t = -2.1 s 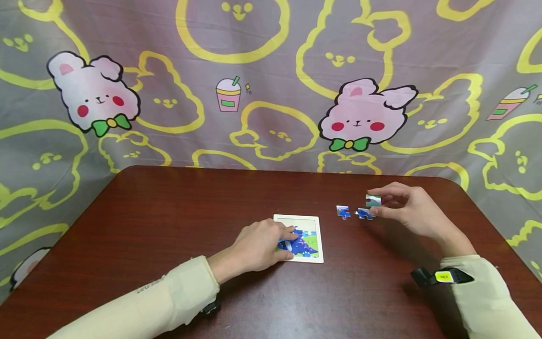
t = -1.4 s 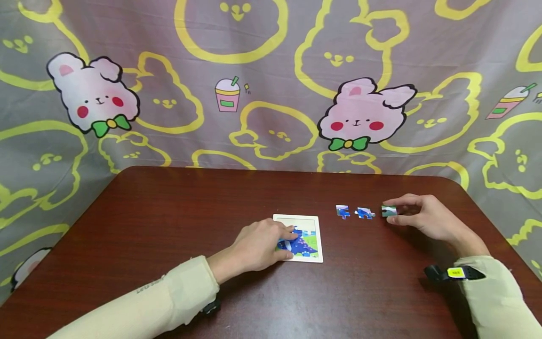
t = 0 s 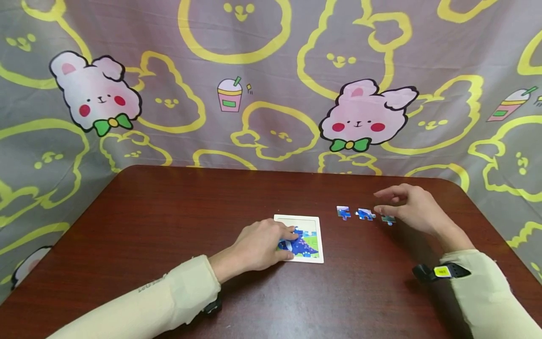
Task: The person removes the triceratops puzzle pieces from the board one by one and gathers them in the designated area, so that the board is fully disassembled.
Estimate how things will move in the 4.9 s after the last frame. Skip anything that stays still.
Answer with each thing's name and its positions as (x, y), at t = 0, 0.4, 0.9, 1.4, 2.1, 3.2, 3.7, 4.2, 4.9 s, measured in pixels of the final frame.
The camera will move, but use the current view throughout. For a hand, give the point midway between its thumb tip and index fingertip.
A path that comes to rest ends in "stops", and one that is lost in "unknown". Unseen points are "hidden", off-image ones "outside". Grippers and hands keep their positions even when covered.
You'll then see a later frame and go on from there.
light blue edge puzzle piece: hidden (283, 236) (283, 236) (283, 237) (284, 236) (284, 235) (283, 236) (284, 229) (286, 224)
left hand: (297, 247) (295, 245) (283, 239) (281, 240) (281, 241) (281, 241) (281, 240) (281, 240) (280, 246)
right hand: (375, 204) (337, 204) (295, 223) (286, 237) (286, 239) (287, 237) (287, 237) (287, 232) (286, 223)

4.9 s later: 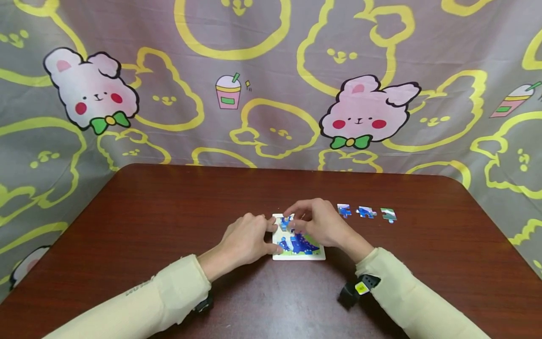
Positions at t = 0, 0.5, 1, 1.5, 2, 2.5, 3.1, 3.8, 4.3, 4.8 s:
light blue edge puzzle piece: (286, 223) (295, 223) (307, 219) (323, 213) (338, 220) (344, 225) (347, 227) hidden hidden (354, 228)
left hand: (280, 245) (277, 248) (277, 250) (277, 250) (276, 250) (274, 250) (280, 245) (280, 249) (291, 250) (288, 250)
right hand: (286, 222) (295, 218) (306, 217) (323, 213) (338, 220) (346, 228) (351, 229) (334, 224) (299, 233) (295, 235)

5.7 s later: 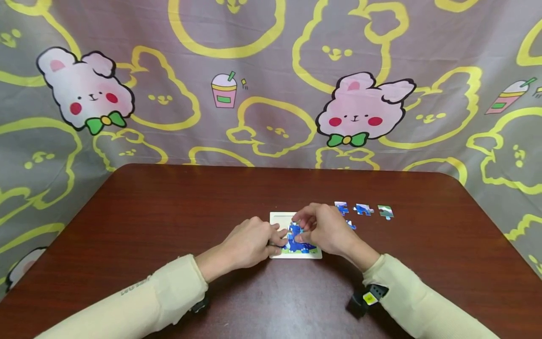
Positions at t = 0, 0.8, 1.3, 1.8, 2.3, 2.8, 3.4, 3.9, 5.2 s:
dark blue center puzzle piece: (295, 232) (295, 231) (295, 230) (293, 230) (294, 229) (305, 226) (333, 222) (353, 225) (369, 228)
right hand: (294, 232) (294, 230) (293, 230) (292, 230) (295, 231) (305, 226) (335, 222) (356, 225) (371, 227)

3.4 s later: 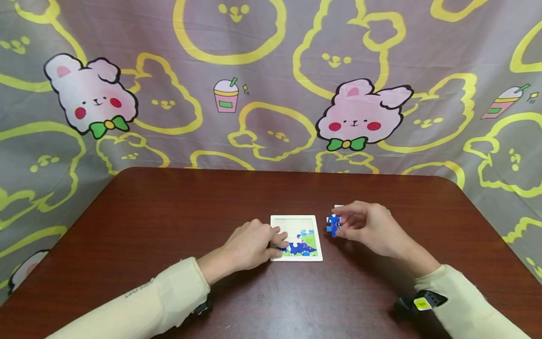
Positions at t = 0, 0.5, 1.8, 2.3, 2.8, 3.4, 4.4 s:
dark blue center puzzle piece: (334, 224) (353, 227) (369, 231) stops
left hand: (286, 250) (286, 249) (286, 250) (286, 250) (296, 247) stops
right hand: (335, 225) (356, 227) (371, 230) (360, 220) (316, 232) (304, 240) (306, 239)

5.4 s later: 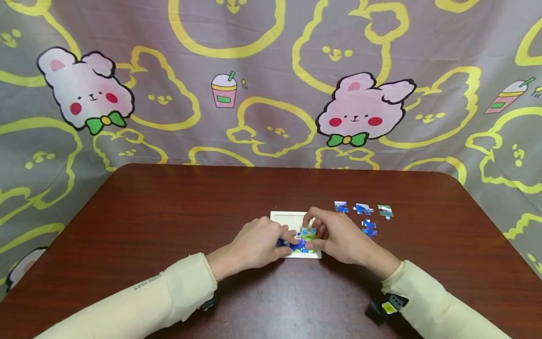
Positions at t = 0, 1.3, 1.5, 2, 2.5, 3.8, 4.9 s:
lime green and sky blue puzzle piece: (308, 234) (309, 234) (308, 232) (307, 233) (315, 232) (398, 232) (397, 233)
left hand: (296, 248) (292, 249) (292, 250) (292, 250) (292, 250) (292, 249) (275, 243)
right hand: (305, 238) (309, 234) (308, 233) (306, 237) (316, 235) (397, 233) (295, 239)

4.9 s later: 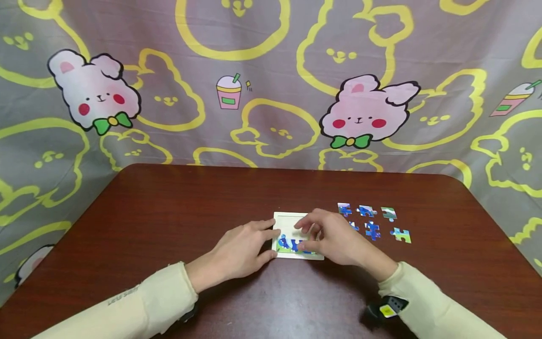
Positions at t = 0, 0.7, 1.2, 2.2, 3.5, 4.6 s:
blue and green corner puzzle piece: (284, 245) (284, 244) (284, 245) (283, 244) (284, 244) (331, 239)
right hand: (297, 240) (283, 245) (284, 245) (285, 245) (285, 245) (334, 241)

